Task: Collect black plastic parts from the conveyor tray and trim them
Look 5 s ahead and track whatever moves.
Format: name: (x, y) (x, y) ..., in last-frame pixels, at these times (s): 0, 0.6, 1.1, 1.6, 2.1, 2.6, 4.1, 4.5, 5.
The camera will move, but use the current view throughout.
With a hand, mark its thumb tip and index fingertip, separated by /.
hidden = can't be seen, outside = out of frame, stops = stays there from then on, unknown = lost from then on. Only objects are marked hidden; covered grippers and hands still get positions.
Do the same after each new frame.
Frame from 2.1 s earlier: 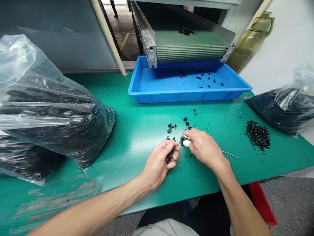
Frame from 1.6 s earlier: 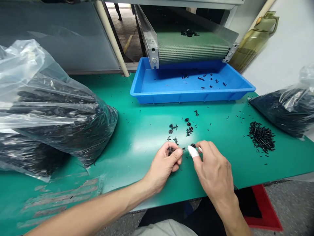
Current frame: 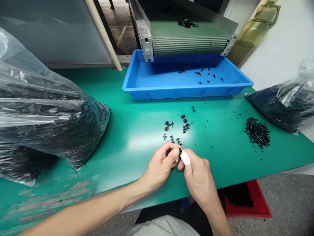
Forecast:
thin trimming knife with white handle: (196, 167) (195, 126) (196, 150) (214, 173) (220, 174) (198, 164) (206, 163) (218, 163) (197, 164)
round black plastic part: (185, 121) (185, 121) (185, 121) (185, 121) (185, 121) (185, 121) (184, 152) (184, 152) (183, 150)
left hand: (181, 147)/(182, 151) (175, 141)/(180, 144) (183, 146)/(180, 150) (182, 148)/(182, 148) (183, 149)/(184, 146) (181, 145)/(181, 145) (184, 147)/(185, 150) (185, 149)/(185, 151) (183, 145)/(182, 148)
right hand: (187, 159)/(180, 163) (199, 129)/(188, 122) (192, 150)/(183, 151) (198, 161)/(187, 154) (197, 158)/(187, 153) (189, 157)/(181, 156) (201, 160)/(188, 155) (202, 158)/(187, 151) (188, 157)/(182, 159)

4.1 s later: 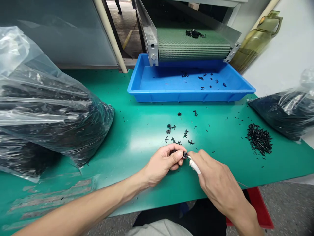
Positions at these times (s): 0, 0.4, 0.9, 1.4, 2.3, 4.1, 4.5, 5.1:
thin trimming knife with white handle: (206, 167) (218, 167) (198, 167) (199, 125) (213, 163) (196, 152) (191, 133) (189, 166)
handful of round black plastic parts: (177, 155) (177, 154) (174, 152) (170, 151) (173, 153) outside hidden hidden
round black plastic part: (180, 114) (180, 114) (180, 114) (179, 114) (180, 149) hidden hidden hidden
round black plastic part: (169, 126) (169, 126) (169, 126) (169, 126) (169, 126) (169, 126) (170, 131) (171, 140)
left hand: (185, 150)/(185, 153) (186, 152)/(185, 154) (184, 148)/(183, 151) (171, 137)/(175, 143) (180, 145)/(179, 147) outside outside (172, 150)/(176, 142)
right hand: (201, 164)/(189, 159) (202, 162)/(188, 154) (188, 161)/(182, 162) (188, 116)/(181, 113) (198, 155)/(188, 154) (189, 149)/(182, 147) (173, 126)/(169, 127) (170, 145)/(172, 144)

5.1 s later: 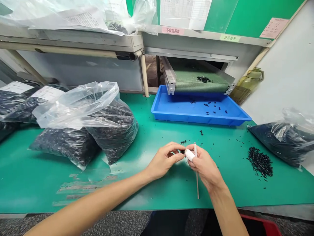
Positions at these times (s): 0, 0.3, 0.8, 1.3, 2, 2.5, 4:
thin trimming knife with white handle: (197, 170) (201, 178) (206, 175) (203, 173) (189, 166) (197, 161) (202, 167)
round black plastic part: (183, 151) (178, 150) (177, 153) (178, 156) (177, 156) hidden hidden
round black plastic part: (179, 145) (179, 145) (179, 145) (179, 145) (179, 145) (178, 148) (172, 146)
left hand: (185, 155)/(188, 151) (180, 152)/(181, 148) (177, 152)/(179, 151) (178, 154)/(179, 153) (179, 153)/(176, 153) (173, 146)/(174, 148) (175, 146)/(172, 146)
right hand: (183, 152)/(184, 153) (192, 160)/(186, 156) (192, 164)/(184, 160) (188, 162)/(181, 162) (184, 162)/(178, 160) (183, 150)/(177, 150) (201, 168)/(197, 161)

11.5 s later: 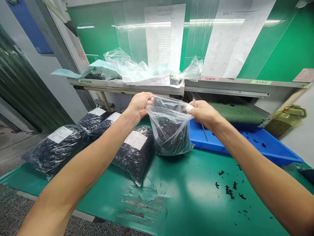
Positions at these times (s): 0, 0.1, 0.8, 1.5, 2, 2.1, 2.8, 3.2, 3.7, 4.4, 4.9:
thin trimming knife with white handle: (201, 121) (197, 129) (190, 118) hidden hidden hidden hidden (298, 200) (269, 183) (268, 186) (268, 186)
open clear bag of black parts: (171, 130) (170, 136) (176, 147) (155, 145) (174, 138) stops
small cluster of black plastic scraps: (230, 188) (230, 188) (230, 188) (230, 188) (230, 188) (230, 188) (291, 186) (287, 187) (284, 187) stops
bunch of black plastic discs: (237, 135) (237, 135) (237, 135) (237, 135) (237, 135) (237, 135) (237, 135) (237, 135) (237, 135) (235, 132) (229, 139)
left hand: (156, 101)/(150, 96) (157, 107)/(151, 102) (146, 118)/(142, 113) unknown
right hand: (185, 113)/(187, 116) (185, 117)/(187, 119) (173, 111)/(174, 113) (169, 125)/(170, 119) (277, 207)/(262, 194) (289, 220)/(272, 203) unknown

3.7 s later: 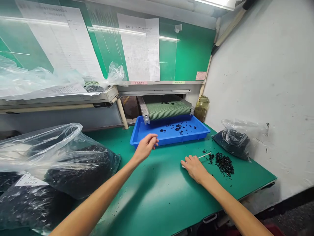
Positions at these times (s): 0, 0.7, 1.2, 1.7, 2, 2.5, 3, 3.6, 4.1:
bunch of black plastic discs: (178, 127) (178, 125) (173, 133) (173, 144) (179, 144) (177, 145) stops
black plastic disc: (161, 130) (161, 130) (161, 130) (161, 130) (161, 130) (161, 130) (163, 131) (174, 144) hidden
left hand: (157, 137)/(159, 137) (182, 149)/(185, 152) (176, 141)/(180, 144) (177, 145)/(177, 142) (178, 142)/(180, 140) (176, 143)/(178, 140) stops
right hand: (188, 164)/(184, 164) (178, 128)/(177, 124) (176, 134)/(172, 134) (177, 135)/(172, 137) (182, 129)/(177, 129) (177, 131)/(172, 134) (165, 129)/(160, 132) (176, 133)/(171, 134) (170, 100)/(171, 100)

